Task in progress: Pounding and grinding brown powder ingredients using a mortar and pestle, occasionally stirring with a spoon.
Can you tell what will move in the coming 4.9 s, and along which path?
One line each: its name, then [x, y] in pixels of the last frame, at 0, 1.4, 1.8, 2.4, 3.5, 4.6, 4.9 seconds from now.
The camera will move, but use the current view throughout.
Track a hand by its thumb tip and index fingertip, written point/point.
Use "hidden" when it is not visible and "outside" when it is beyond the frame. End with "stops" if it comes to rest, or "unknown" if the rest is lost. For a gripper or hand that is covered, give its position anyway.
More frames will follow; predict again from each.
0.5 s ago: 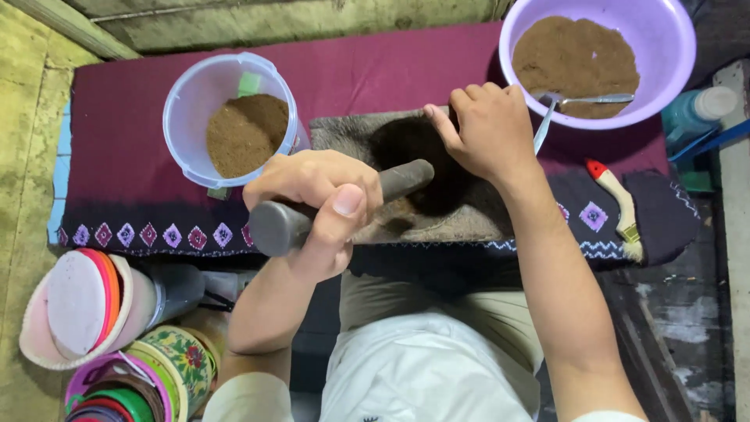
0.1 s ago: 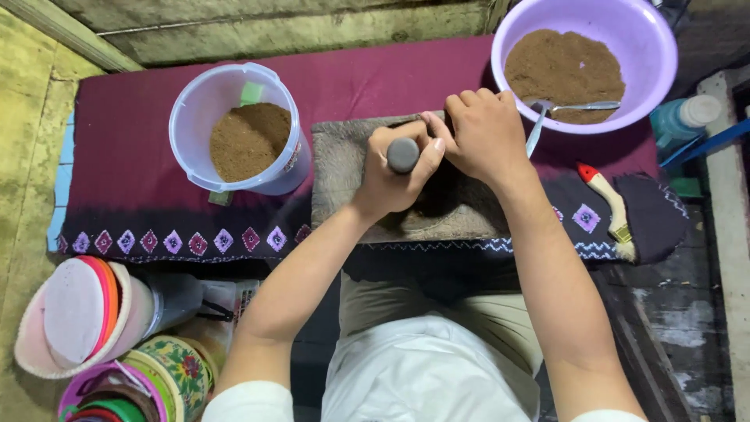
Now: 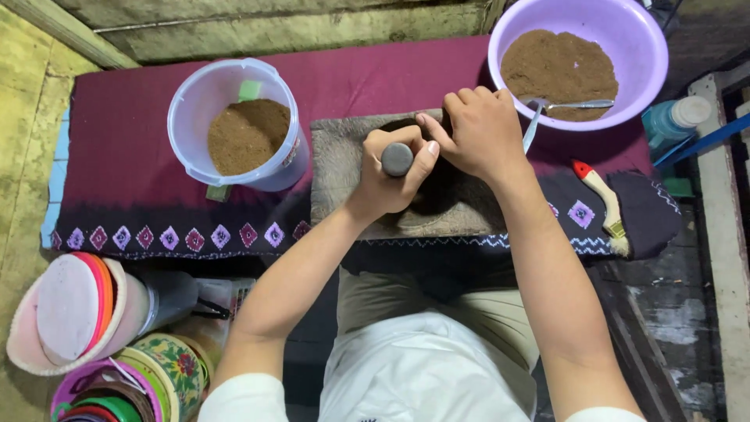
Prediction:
dark gray cylindrical pestle: [400, 165] [387, 157] [374, 167] [387, 189] [389, 196] [387, 183] [385, 180]
left hand: [437, 139]/[416, 173] [426, 134]/[409, 170] [393, 146]/[370, 202] [408, 161]/[386, 207] [405, 185]/[385, 225] [404, 163]/[394, 202] [390, 177]/[377, 219]

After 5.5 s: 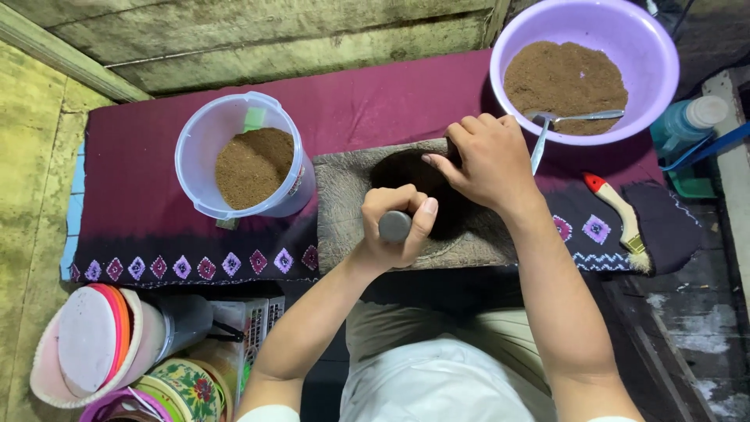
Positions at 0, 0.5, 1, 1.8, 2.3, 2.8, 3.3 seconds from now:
dark gray cylindrical pestle: [400, 223] [397, 187] [389, 198] [403, 155] [405, 147] [422, 143] [408, 182]
left hand: [434, 196]/[419, 230] [430, 166]/[418, 196] [429, 174]/[416, 205] [432, 120]/[417, 150] [428, 130]/[417, 131] [409, 117]/[414, 135] [410, 126]/[379, 162]
right hand: [432, 160]/[451, 142] [433, 158]/[451, 140] [434, 158]/[452, 141] [436, 155]/[449, 138] [437, 156]/[446, 138] [448, 124]/[464, 65] [400, 138]/[411, 174]

